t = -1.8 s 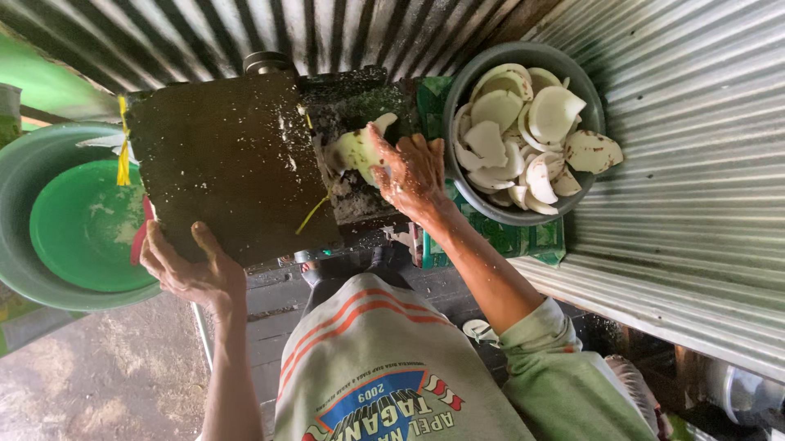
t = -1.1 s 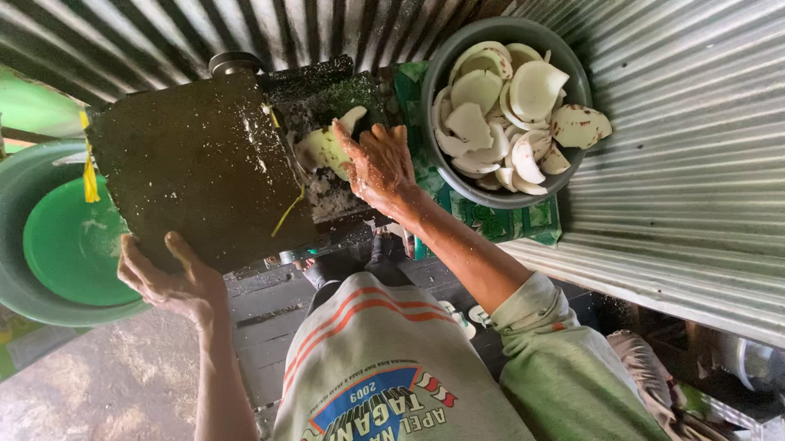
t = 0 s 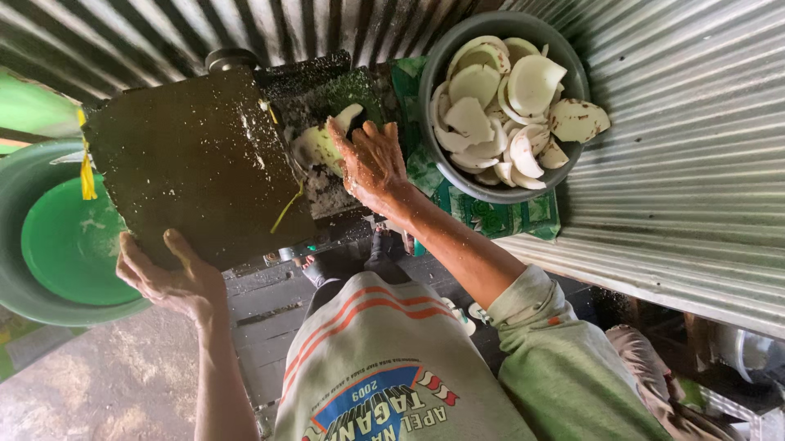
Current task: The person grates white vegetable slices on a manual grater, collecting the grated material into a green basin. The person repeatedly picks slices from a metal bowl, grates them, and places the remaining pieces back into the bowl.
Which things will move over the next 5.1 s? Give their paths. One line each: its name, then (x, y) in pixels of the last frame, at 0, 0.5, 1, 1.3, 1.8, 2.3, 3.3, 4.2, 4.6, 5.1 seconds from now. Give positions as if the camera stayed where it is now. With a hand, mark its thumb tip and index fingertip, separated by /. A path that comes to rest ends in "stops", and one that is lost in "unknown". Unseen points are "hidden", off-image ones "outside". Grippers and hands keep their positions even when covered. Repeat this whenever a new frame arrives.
curved white coconut slice: (324, 142) (336, 130) (318, 121) (316, 127) (314, 132) (320, 140) (347, 127) (325, 167) (327, 161) (322, 147)
right hand: (349, 163)/(331, 119) (357, 142)/(345, 105) (343, 138)/(328, 99) (342, 147)/(324, 104) (339, 153)/(321, 106) (349, 161)/(326, 122) (354, 143)/(342, 101) (347, 194)/(322, 151) (347, 185)/(328, 145) (349, 168)/(330, 141)

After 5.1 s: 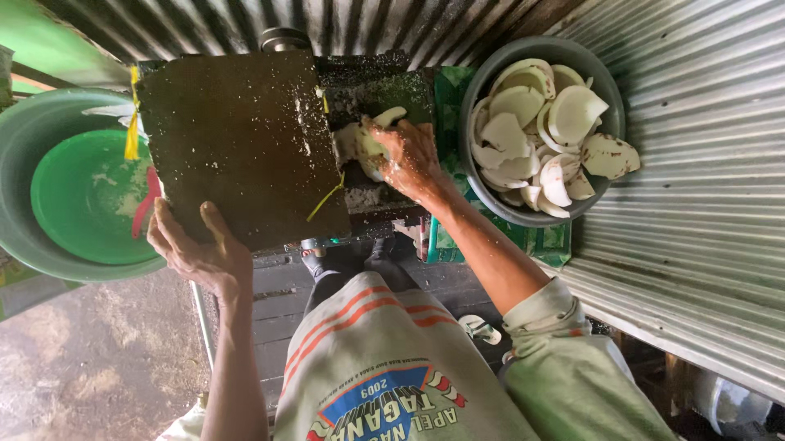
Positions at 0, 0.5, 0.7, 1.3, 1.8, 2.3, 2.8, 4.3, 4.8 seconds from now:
curved white coconut slice: (367, 138) (363, 134) (362, 132) (358, 135) (356, 136) (357, 139) (353, 140) (352, 148) (360, 122)
right hand: (389, 164)/(376, 134) (383, 157)/(372, 136) (380, 155)/(370, 134) (374, 154)/(367, 132) (370, 153)/(363, 131) (389, 162)/(384, 150) (388, 159)/(387, 158) (365, 138)/(365, 131) (386, 137)/(384, 123)

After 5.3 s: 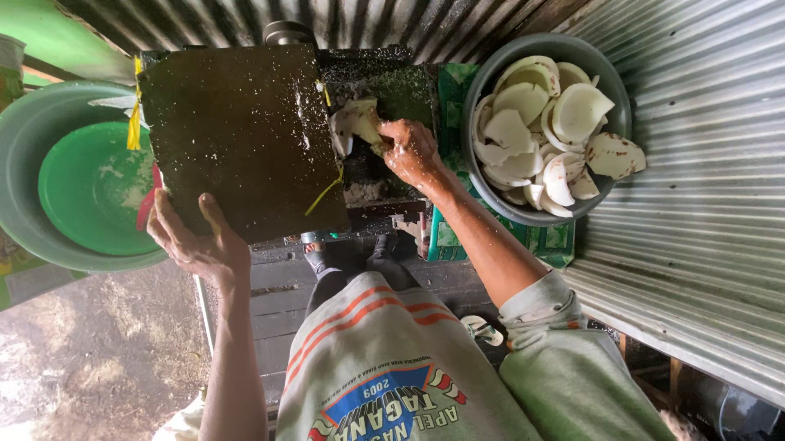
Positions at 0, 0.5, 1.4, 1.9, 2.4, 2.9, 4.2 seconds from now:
left hand: (201, 195)/(156, 190) (201, 195)/(156, 191) (201, 194)/(155, 189) (201, 194)/(155, 189) (194, 186)/(163, 187) (197, 171)/(155, 169) (193, 169)/(154, 174)
right hand: (386, 144)/(383, 128) (393, 147)/(395, 145) (387, 148)/(394, 143) (381, 147)/(392, 141) (373, 145)/(372, 117) (366, 154)/(372, 142) (367, 148)/(365, 143)

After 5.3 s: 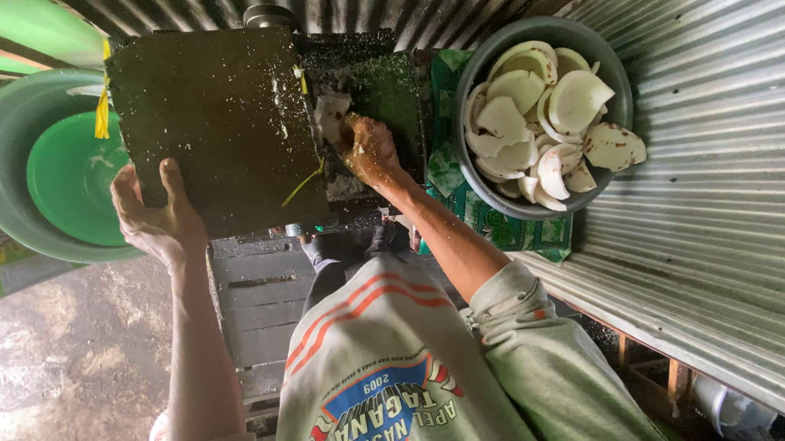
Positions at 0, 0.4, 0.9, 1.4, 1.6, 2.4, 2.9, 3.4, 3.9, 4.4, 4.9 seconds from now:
right hand: (347, 134)/(346, 137) (348, 121)/(338, 132) (345, 126)/(350, 117) (342, 121)/(334, 113) (350, 121)/(338, 113) (351, 112)/(354, 115) (352, 122)/(342, 113) (355, 119)/(342, 113) (354, 112)/(360, 120) (355, 107)/(354, 114) (349, 123)/(340, 123)

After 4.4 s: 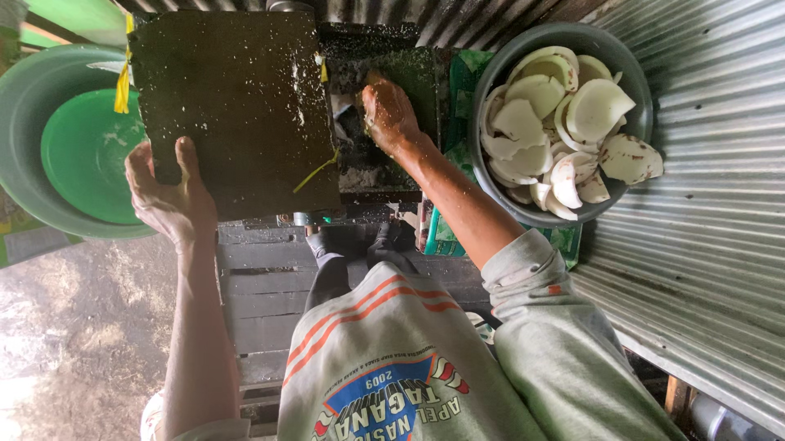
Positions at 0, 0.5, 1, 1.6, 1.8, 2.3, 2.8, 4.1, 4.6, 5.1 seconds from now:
curved white coconut slice: (345, 104) (344, 116) (346, 119) (345, 118) (344, 118) (344, 119) (343, 121) hidden hidden hidden
brown-speckled white coconut pieces: (519, 123) (519, 123) (519, 123) (519, 123) (519, 123) (519, 123) (519, 123) (519, 121) (519, 112) (384, 111)
left hand: (183, 140)/(149, 146) (185, 140)/(151, 147) (184, 141)/(151, 146) (186, 138)/(152, 147) (184, 141)/(151, 145) (183, 138)/(150, 144) (181, 139)/(150, 143) (191, 138)/(165, 148) (164, 151)/(157, 147) (174, 142)/(147, 147)
right hand: (374, 100)/(372, 107) (368, 115)/(359, 115) (376, 117)/(386, 128) (368, 111)/(374, 118) (367, 108)/(371, 116) (360, 116)/(353, 114) (362, 103)/(351, 123) (531, 144)/(524, 126) (554, 122)/(551, 100) (389, 92)/(379, 72)

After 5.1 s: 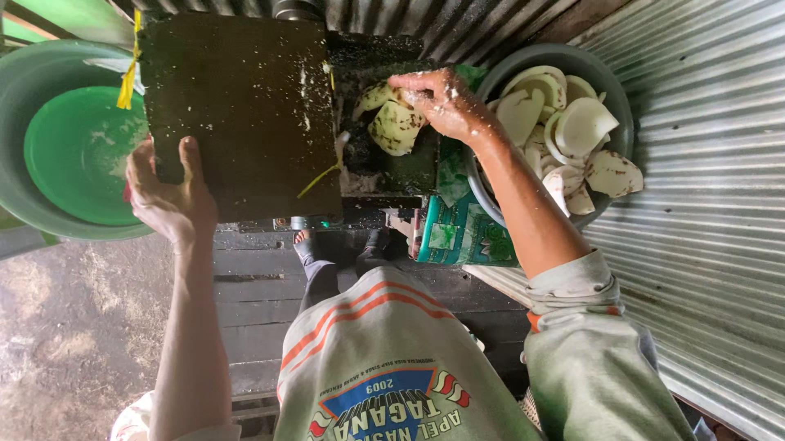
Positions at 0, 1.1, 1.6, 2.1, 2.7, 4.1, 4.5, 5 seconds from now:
brown-speckled white coconut pieces: (391, 116) (361, 124) (357, 128) (358, 132) (373, 129) (358, 129) (355, 127) (359, 106)
right hand: (397, 98)/(388, 79) (377, 114)/(374, 98) (374, 121)/(373, 104) (369, 123)/(366, 103) (389, 133)/(387, 107) (379, 152)/(372, 121) (376, 132)/(366, 106) (384, 133)/(379, 99)

